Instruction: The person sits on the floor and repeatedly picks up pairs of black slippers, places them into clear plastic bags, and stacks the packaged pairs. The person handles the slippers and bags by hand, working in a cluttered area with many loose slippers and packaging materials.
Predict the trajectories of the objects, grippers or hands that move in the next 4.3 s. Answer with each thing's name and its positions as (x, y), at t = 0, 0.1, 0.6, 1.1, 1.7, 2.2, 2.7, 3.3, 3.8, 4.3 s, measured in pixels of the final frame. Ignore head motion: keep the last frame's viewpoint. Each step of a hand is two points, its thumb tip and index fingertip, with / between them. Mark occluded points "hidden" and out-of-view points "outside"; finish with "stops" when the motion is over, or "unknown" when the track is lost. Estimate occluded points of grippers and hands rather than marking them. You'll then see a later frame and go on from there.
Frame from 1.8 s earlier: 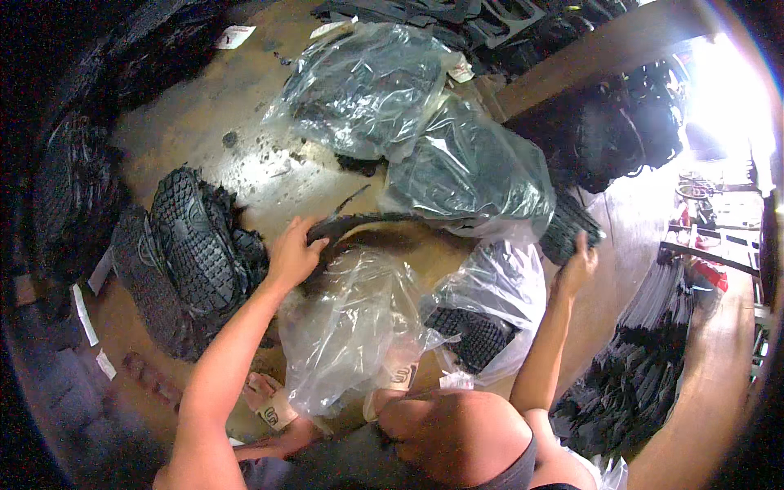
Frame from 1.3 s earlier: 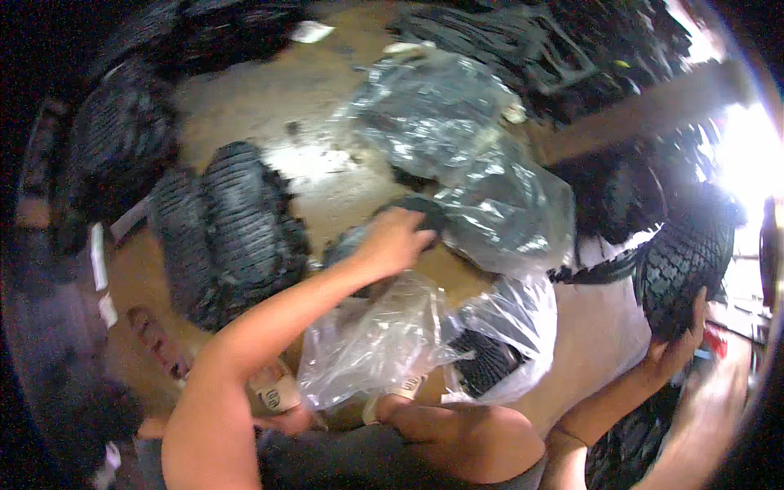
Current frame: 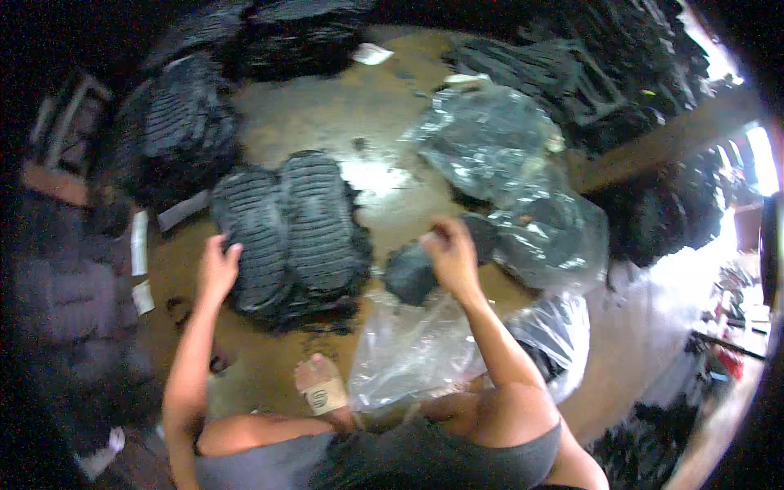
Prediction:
single black rubber sole: (431, 260) (431, 260) (431, 260) (431, 260) (431, 260) (431, 260) (430, 251) (426, 261) (435, 254) (431, 283)
single black rubber sole: hidden hidden hidden (563, 236) (652, 288) (536, 261) (458, 276) (456, 295) (471, 289) (446, 262)
left hand: (237, 248)/(223, 235) (226, 253)/(217, 239) (273, 247)/(277, 227) (545, 235)/(546, 204) (554, 263)/(566, 215) (482, 270)/(497, 224) (424, 248)/(420, 220) (428, 250)/(424, 233) (440, 286)/(429, 253) (426, 284)/(434, 268)
right hand: (428, 241)/(438, 222) (552, 239)/(567, 230) (568, 255)/(563, 255) (559, 255)/(560, 238) (658, 311)/(667, 296) (607, 250)/(611, 211) (460, 292)/(468, 289) (464, 309)/(464, 305) (470, 303)/(479, 298) (412, 314)/(397, 291)

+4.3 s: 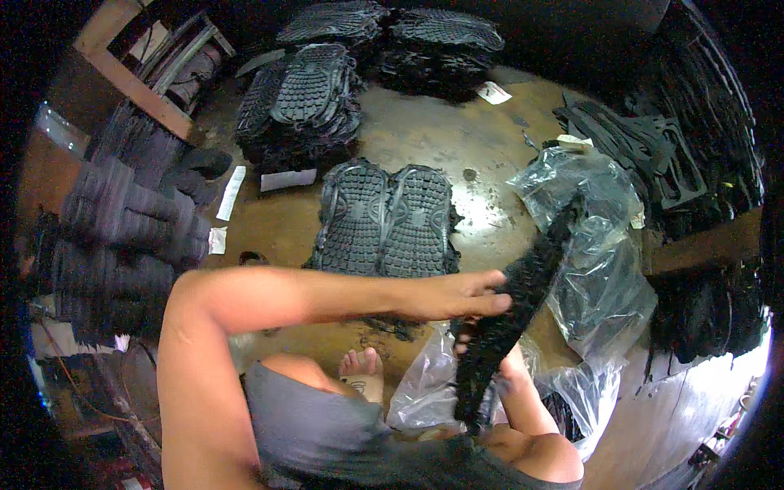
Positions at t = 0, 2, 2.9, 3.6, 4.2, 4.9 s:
single black rubber sole: (505, 312) (363, 207) stops
single black rubber sole: (521, 300) (414, 231) (410, 222) stops
empty clear plastic bag: (429, 386) (429, 386) (464, 375) outside outside outside
left hand: (505, 308)/(511, 300) (392, 218)/(404, 221) (442, 394)/(463, 339) (508, 288)/(518, 291) (490, 274)/(492, 277) (488, 291)/(487, 293)
right hand: (478, 336)/(471, 312) (434, 286)/(441, 248) (481, 357)/(481, 346) outside outside (606, 321)/(617, 329)

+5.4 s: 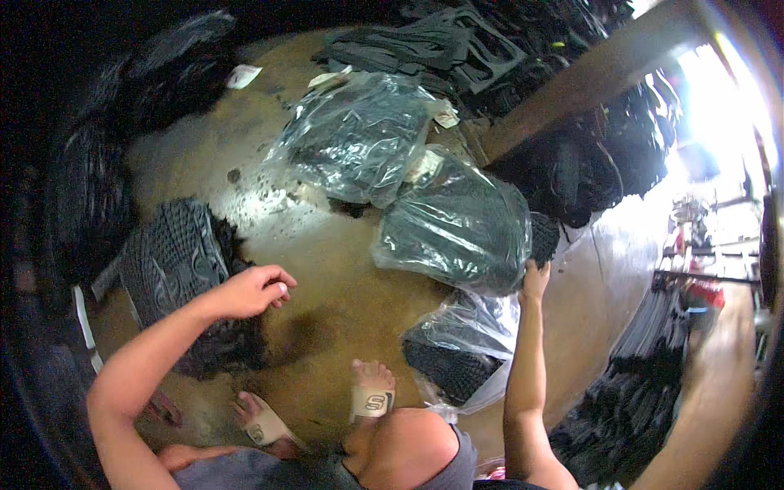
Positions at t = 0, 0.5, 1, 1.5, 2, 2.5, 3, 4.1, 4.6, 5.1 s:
pair of black rubber soles: (527, 239) (587, 203) (537, 177) (124, 259) (180, 279) stops
left hand: (284, 289)/(290, 287) (283, 299)/(291, 295) (288, 280)/(298, 286) (140, 337)/(152, 296) (153, 309)/(148, 310) (150, 337)/(142, 326) (187, 342)/(185, 312) (341, 392)/(346, 371) (333, 386)/(339, 367) (301, 373)/(305, 353)
right hand: (527, 259)/(536, 253) (590, 235)/(607, 235) (595, 234)/(623, 186) (67, 272)/(87, 216) (218, 274)/(227, 244) (491, 240)/(504, 230) (489, 258)/(503, 261) (393, 258)/(396, 236) (409, 274)/(414, 251) (417, 291)/(422, 268)

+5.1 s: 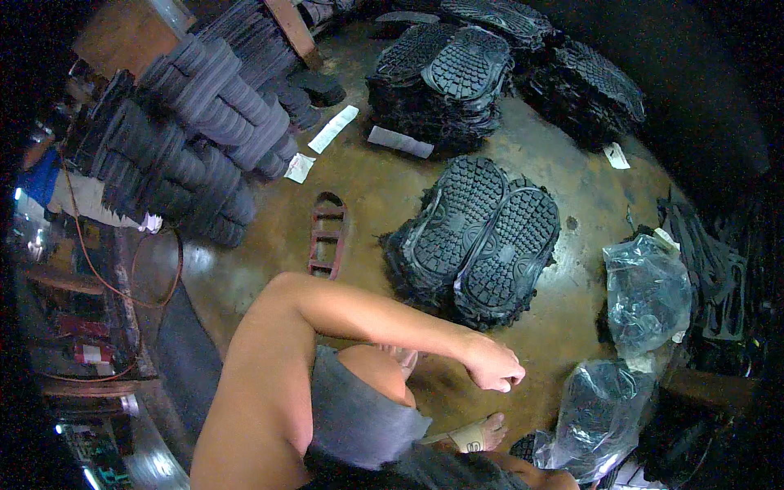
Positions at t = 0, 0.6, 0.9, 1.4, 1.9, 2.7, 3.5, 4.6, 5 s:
pair of black rubber soles: hidden hidden (663, 302) (488, 241) (500, 242) (500, 242) (500, 242) hidden hidden
pair of black rubber soles: hidden hidden hidden hidden hidden hidden (654, 468) (489, 237) (489, 237)
left hand: (503, 395)/(512, 384) (558, 391)/(562, 384) (572, 259)/(589, 268) (457, 211)/(445, 199) (439, 201)/(441, 176) (524, 332)/(545, 312) (546, 366)/(561, 346) (440, 212)/(438, 193) (505, 269)/(514, 249)
right hand: (584, 419)/(595, 409) (662, 433)/(673, 422) (707, 380)/(721, 362) (528, 259)/(549, 256) (616, 418)/(629, 416) (598, 457)/(602, 456) (651, 489)/(653, 474) (624, 418)/(636, 421) (586, 427)/(594, 429)

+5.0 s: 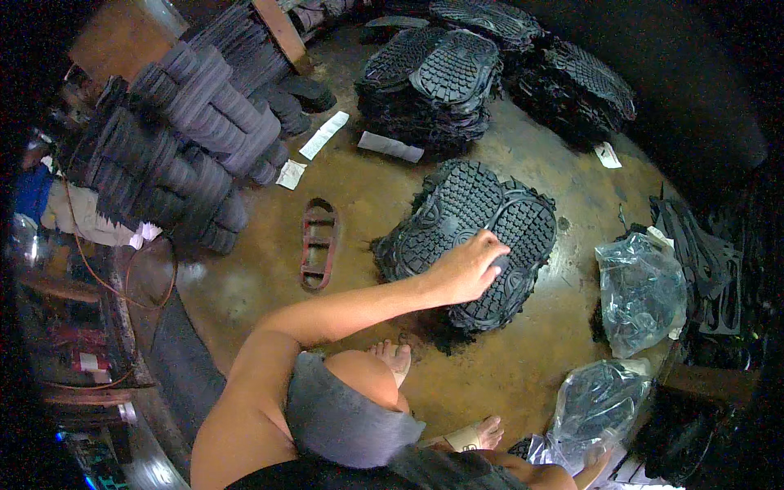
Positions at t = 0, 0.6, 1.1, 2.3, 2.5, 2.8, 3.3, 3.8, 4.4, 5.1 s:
pair of black rubber soles: hidden hidden hidden (608, 474) (592, 488) outside (681, 468) (577, 193) (482, 241) (500, 244)
left hand: (496, 271)/(504, 251) (507, 313)/(517, 295) (489, 308)/(503, 295) (495, 315)/(511, 303) (494, 314)/(509, 303) (507, 326)/(524, 313) (542, 332)/(554, 321) (393, 193)/(407, 154) (417, 239)/(415, 225) (392, 228)/(386, 204)
right hand: (584, 427)/(592, 428) (579, 426)/(589, 431) (613, 434)/(624, 452) (610, 476)/(605, 474) outside outside unknown

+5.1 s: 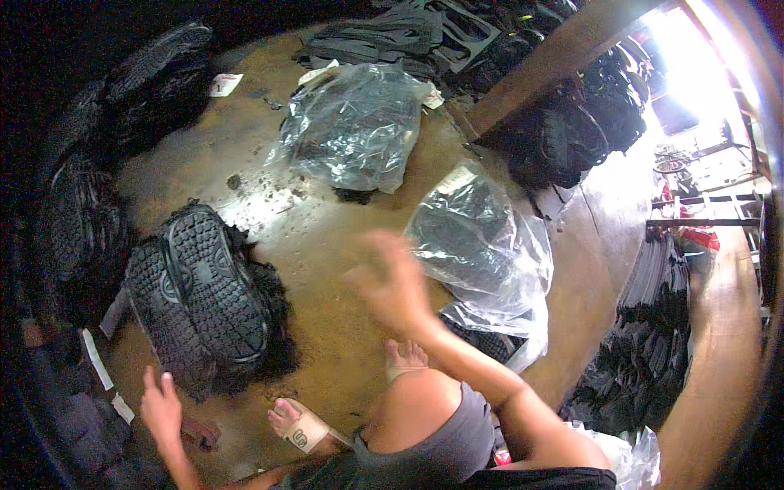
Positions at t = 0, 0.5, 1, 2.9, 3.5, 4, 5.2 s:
clear plastic bag with label: (475, 233) (452, 222) (365, 265) (391, 267) (419, 304) (425, 265) (438, 331)
pair of black rubber soles: (466, 239) (448, 227) (367, 265) (384, 271) (427, 307) (500, 273) (627, 218)
left hand: (162, 375)/(145, 365) (225, 329)/(215, 293) (338, 299)/(333, 284) (320, 291)/(315, 293) (388, 224)/(375, 233) (324, 233)/(327, 222) (324, 351)/(323, 349)
right hand: (371, 277)/(384, 247) (485, 219)/(471, 208) (424, 300)/(413, 279) (408, 262)/(414, 259) (442, 339)/(438, 311) (517, 332)/(525, 281) (668, 254)/(654, 231)

